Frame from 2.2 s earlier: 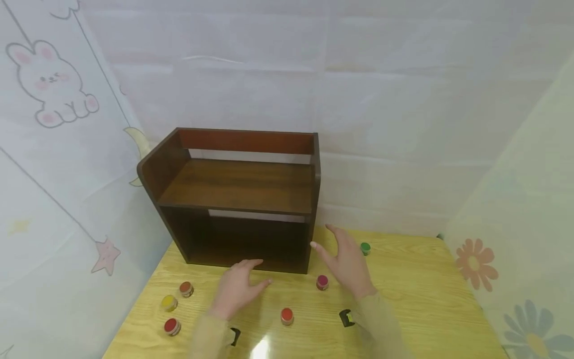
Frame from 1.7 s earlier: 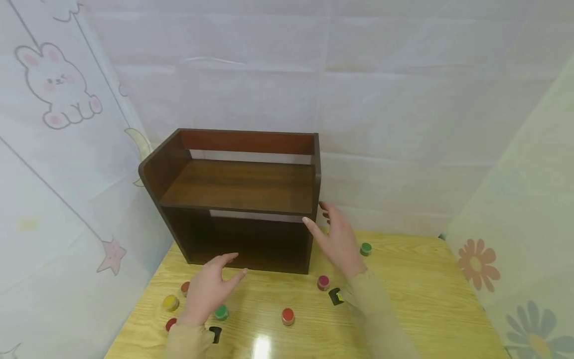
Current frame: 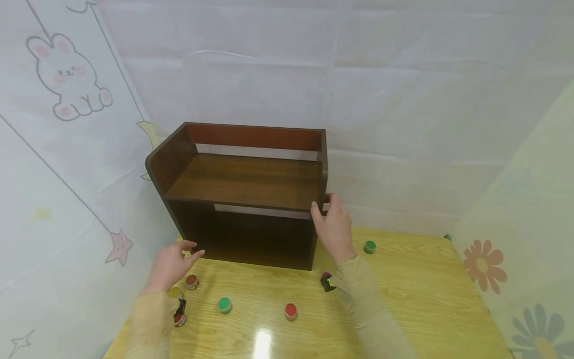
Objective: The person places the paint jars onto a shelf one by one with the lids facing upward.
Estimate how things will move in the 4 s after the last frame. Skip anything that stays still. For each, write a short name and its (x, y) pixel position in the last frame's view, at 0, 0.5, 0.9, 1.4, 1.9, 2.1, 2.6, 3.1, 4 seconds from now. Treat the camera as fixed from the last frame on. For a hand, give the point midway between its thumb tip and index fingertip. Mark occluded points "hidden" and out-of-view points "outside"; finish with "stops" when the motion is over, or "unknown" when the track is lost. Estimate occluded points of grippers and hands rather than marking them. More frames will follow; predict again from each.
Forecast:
paint jar with orange lid: (192, 282) (192, 282) (192, 281) (193, 278) (201, 268) (202, 262) (203, 254) (207, 245) (190, 215)
left hand: (204, 250) (205, 272) (204, 281) (203, 283) (210, 270) (212, 263) (215, 255) (218, 244) (197, 213)

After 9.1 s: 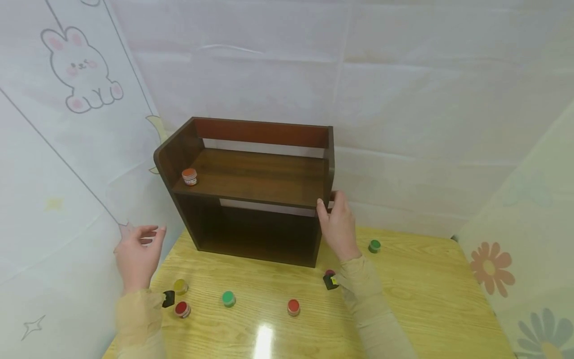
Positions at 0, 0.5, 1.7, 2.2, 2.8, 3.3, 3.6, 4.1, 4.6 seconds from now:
paint jar with yellow lid: (181, 287) (181, 287) (181, 287) (181, 286) (181, 285) (180, 277) (179, 268) (194, 254) (204, 244)
left hand: (163, 229) (174, 256) (190, 281) (191, 288) (188, 289) (187, 280) (188, 268) (205, 255) (214, 244)

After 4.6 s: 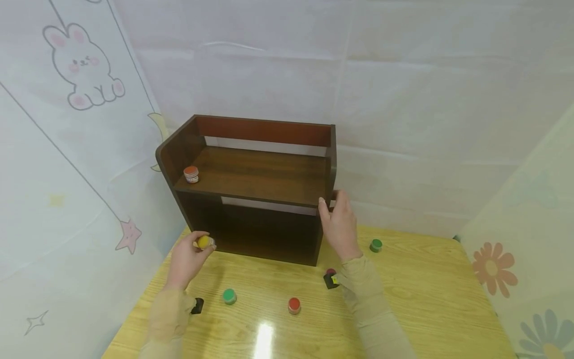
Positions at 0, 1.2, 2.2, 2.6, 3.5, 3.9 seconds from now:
paint jar with yellow lid: (205, 242) (213, 237) (217, 226) (216, 216) (208, 183) (210, 173)
left hand: (216, 242) (225, 236) (226, 228) (225, 217) (216, 183) (217, 173)

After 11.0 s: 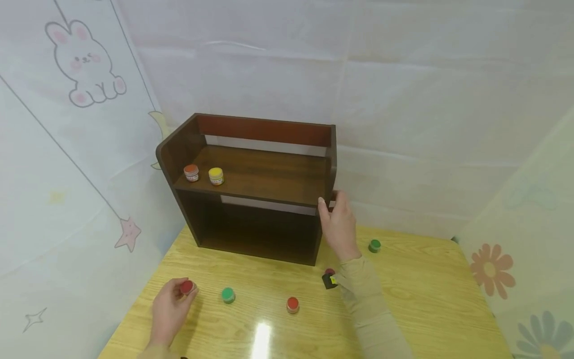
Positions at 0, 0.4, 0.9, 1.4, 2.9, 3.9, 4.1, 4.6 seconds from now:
paint jar with dark red lid: (187, 288) (195, 275) (205, 259) (207, 251) (215, 220) (220, 202) (225, 190) (241, 179)
left hand: (196, 288) (203, 274) (212, 259) (218, 250) (223, 219) (229, 202) (232, 190) (249, 179)

